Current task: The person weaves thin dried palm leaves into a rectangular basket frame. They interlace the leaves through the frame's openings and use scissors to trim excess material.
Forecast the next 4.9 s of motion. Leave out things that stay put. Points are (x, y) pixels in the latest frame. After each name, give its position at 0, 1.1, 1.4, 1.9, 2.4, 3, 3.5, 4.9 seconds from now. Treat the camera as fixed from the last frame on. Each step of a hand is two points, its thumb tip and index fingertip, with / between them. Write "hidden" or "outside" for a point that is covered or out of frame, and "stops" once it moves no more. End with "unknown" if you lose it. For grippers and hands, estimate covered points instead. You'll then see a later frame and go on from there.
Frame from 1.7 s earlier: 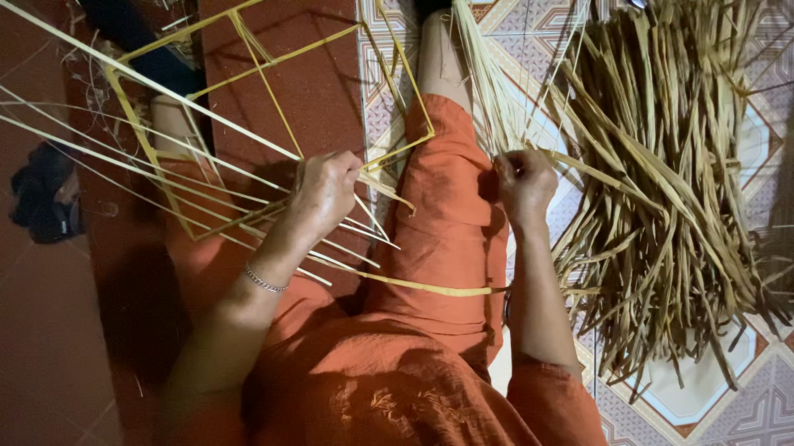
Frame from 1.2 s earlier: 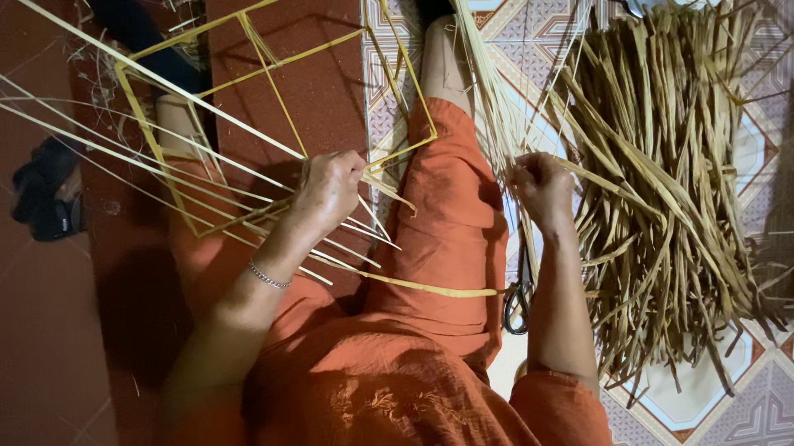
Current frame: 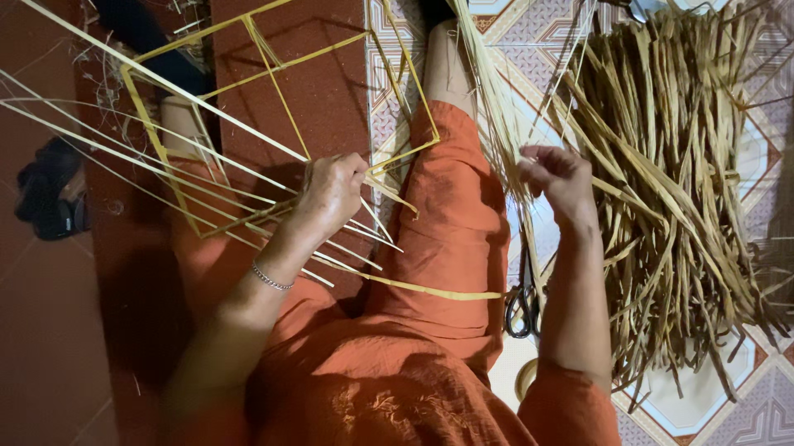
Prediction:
yellow rectangular basket frame: (279, 116) (281, 113) (283, 116) (284, 114) (277, 117) (280, 118) (281, 109) (286, 97)
thin pale palm strip: hidden hidden hidden (505, 234) (537, 279) (722, 313) (433, 146) (271, 111)
left hand: (362, 172)/(363, 169) (364, 174)/(365, 171) (365, 176)/(365, 174) (365, 172)/(367, 169) (363, 173)/(365, 170) (365, 172)/(367, 169) (359, 175)/(368, 173) (244, 86)/(235, 66)
right hand: (526, 166)/(524, 155) (529, 260)/(526, 247) (585, 348)/(579, 348) (510, 288)/(506, 271) (527, 287)/(535, 288) (658, 332)/(655, 333) (434, 119)/(434, 125) (382, 186)/(384, 176)

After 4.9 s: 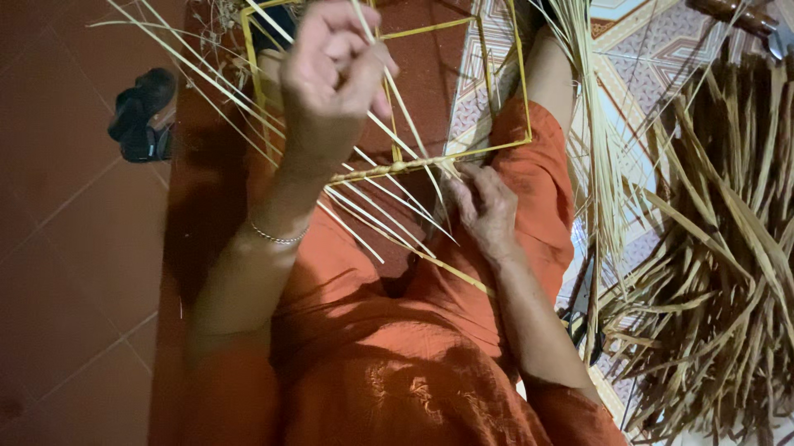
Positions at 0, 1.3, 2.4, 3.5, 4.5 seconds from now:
thin pale palm strip: (390, 84) (435, 92) (426, 86) (437, 92) (434, 90)
left hand: (372, 55)/(370, 34) (444, 135)/(440, 133) (447, 154)/(446, 140) (445, 157)/(447, 161) (444, 154)/(447, 155)
right hand: (457, 181)/(461, 172) (470, 179)/(475, 176) (467, 113)/(482, 110) (450, 178)/(455, 168) (452, 175)/(449, 183)

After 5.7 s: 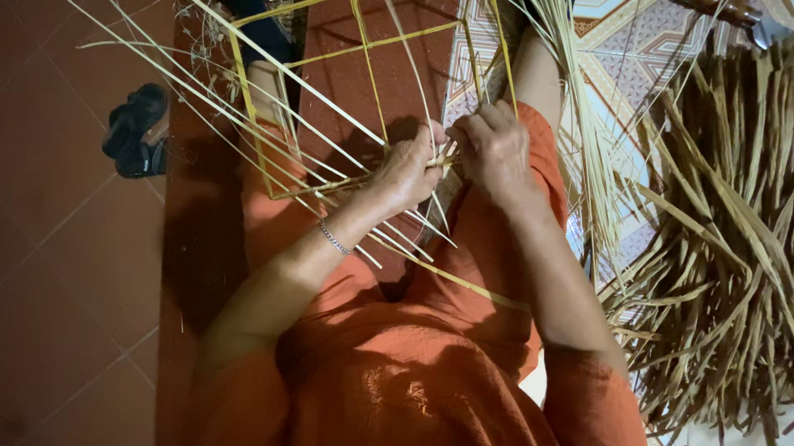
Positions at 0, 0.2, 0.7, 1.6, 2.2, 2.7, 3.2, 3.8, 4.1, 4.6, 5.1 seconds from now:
thin pale palm strip: (421, 89) (419, 90) (416, 92) (423, 93) (414, 95) (414, 92) (381, 95) (382, 90) (384, 89) (376, 87) (382, 93)
left hand: (443, 161)/(443, 129) (445, 163)/(442, 154) (445, 160)/(444, 148) (448, 151)/(450, 159) (446, 160)/(447, 159) (444, 157)/(446, 163) (386, 160)/(385, 144) (440, 166)/(449, 155) (440, 163)/(450, 156) (437, 152)/(443, 154) (395, 143)/(402, 158)
right hand: (458, 131)/(467, 131) (457, 134)/(466, 126) (461, 135)/(462, 116) (451, 174)/(463, 134) (463, 174)/(469, 163) (465, 149)/(481, 148) (456, 145)/(464, 138) (459, 136)/(473, 128) (501, 156)/(500, 155) (459, 165)/(461, 159) (460, 160)/(454, 163)

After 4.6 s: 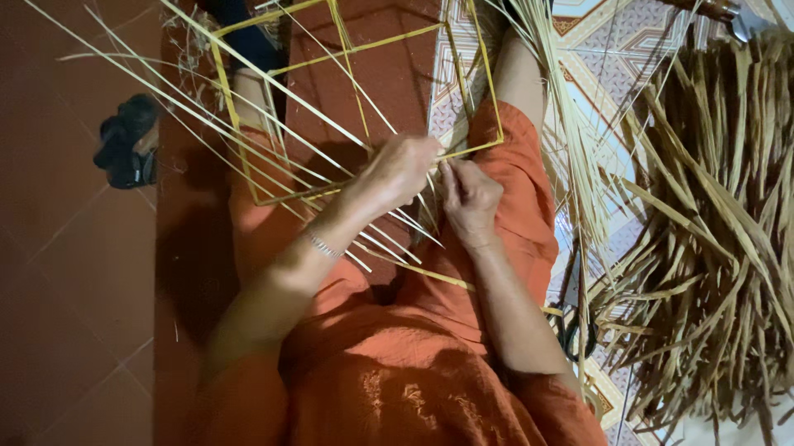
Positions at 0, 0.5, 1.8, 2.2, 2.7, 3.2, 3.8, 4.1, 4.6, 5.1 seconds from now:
yellow rectangular basket frame: (355, 89) (353, 83) (368, 103) (373, 111) (374, 109) (377, 103) (372, 129) (374, 129) (368, 107) (361, 104)
flat tan leaf strip: (428, 273) (428, 273) (428, 273) (428, 273) (428, 273) (428, 273) (394, 260) (393, 255) (367, 294) (340, 299)
thin pale palm strip: (360, 89) (368, 95) (404, 109) (412, 113) (413, 110) (415, 105) (416, 135) (418, 136) (404, 110) (397, 112)
left hand: (425, 153)/(431, 155) (381, 146)/(389, 160) (310, 176)/(318, 182) (334, 217)/(324, 224) (344, 242)/(339, 244) (337, 229)/(327, 221) (322, 205)/(317, 214) (307, 227)/(313, 224) (290, 234)/(293, 233) (278, 254)/(281, 256)
right hand: (447, 166)/(448, 159) (448, 161)/(443, 163) (453, 151)/(453, 157) (453, 145)/(453, 152) (455, 144)/(456, 152) (461, 141)/(460, 146) (451, 150)/(450, 156) (452, 149)/(449, 155) (454, 145)/(450, 151) (451, 153)/(449, 156)

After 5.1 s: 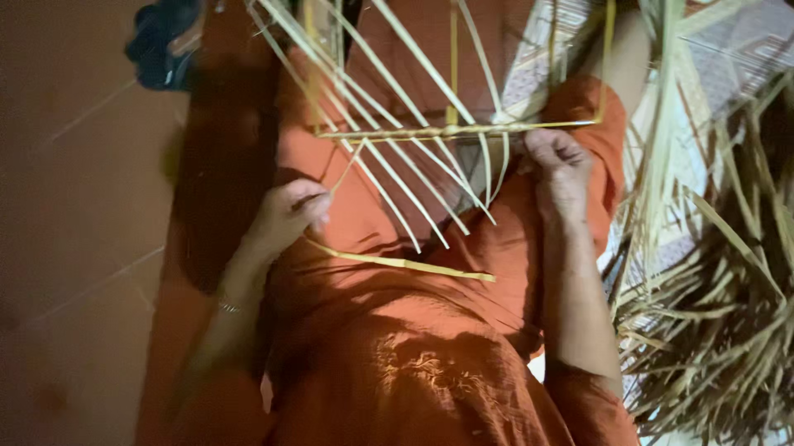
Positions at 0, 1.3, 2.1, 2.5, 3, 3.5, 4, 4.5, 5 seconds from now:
yellow rectangular basket frame: (454, 62) (477, 73) (481, 66) (487, 53) (493, 45) (491, 45) (490, 41) (484, 44) (483, 43)
black-handled scissors: hidden (624, 318) (636, 367) (494, 284) (470, 246) (469, 249) (460, 233) (440, 230) (460, 244)
flat tan leaf strip: (378, 260) (410, 258) stops
thin pale palm strip: (490, 81) (485, 54) (497, 53) (498, 40) (505, 34) (505, 35) (501, 32) stops
left hand: (327, 198)/(328, 202) (526, 125)/(527, 135) (546, 128)/(547, 113) (543, 125)/(547, 105) (547, 120)/(548, 115) stops
right hand: (534, 139)/(531, 141) (597, 328)/(607, 329) (612, 407)/(645, 384) (506, 347)/(500, 277) (462, 267)/(463, 214) (464, 273)/(461, 218) (451, 252)/(456, 205) (431, 236)/(438, 203) (456, 259)/(456, 248)

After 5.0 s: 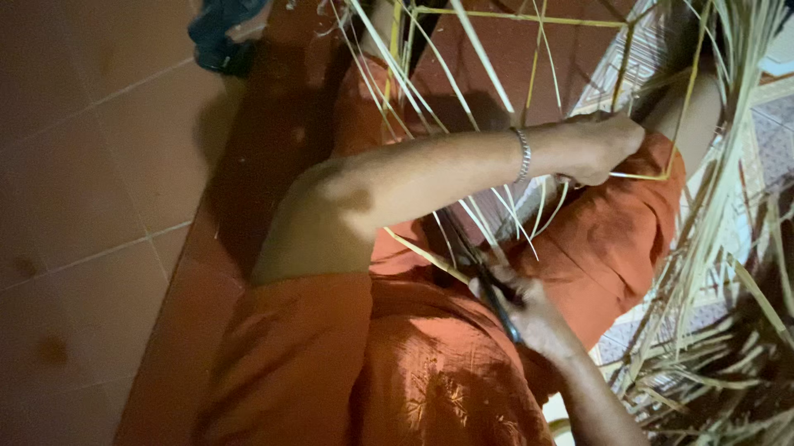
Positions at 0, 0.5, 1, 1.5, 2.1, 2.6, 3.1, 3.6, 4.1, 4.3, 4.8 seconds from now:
yellow rectangular basket frame: (536, 81) (503, 84) (505, 80) (528, 82) (536, 87) (526, 82) (510, 77) (505, 76) (503, 68) (508, 66) (518, 70)
black-handled scissors: (484, 279) (620, 352) (636, 375) (597, 389) (600, 395) (600, 395) (600, 395) hidden hidden hidden hidden
thin pale palm strip: (553, 74) (521, 81) (523, 75) (543, 82) (547, 79) (542, 70) (520, 68) (513, 72) (510, 63) (513, 62) (522, 63)
thin pale palm strip: hidden hidden hidden hidden hidden hidden outside (647, 343) (669, 147) (617, 116) (592, 108)
left hand: (585, 165)/(585, 163) (568, 158)/(560, 164) (560, 163)/(548, 176) (573, 171)/(563, 182) (570, 174)/(564, 174) (574, 175)/(564, 179) (563, 175)/(549, 181) (553, 173)/(544, 182) (544, 169)/(537, 172) (546, 168)/(533, 174) (567, 168)/(562, 152)
right hand: (475, 292)/(475, 280) (583, 390)/(628, 335) (609, 412)/(628, 372) (568, 403)/(602, 393) (651, 326)/(661, 329) (620, 389)/(623, 381) outside (706, 215)/(716, 213) (698, 146)/(697, 144) (582, 156)/(587, 150) (572, 176)/(566, 173)

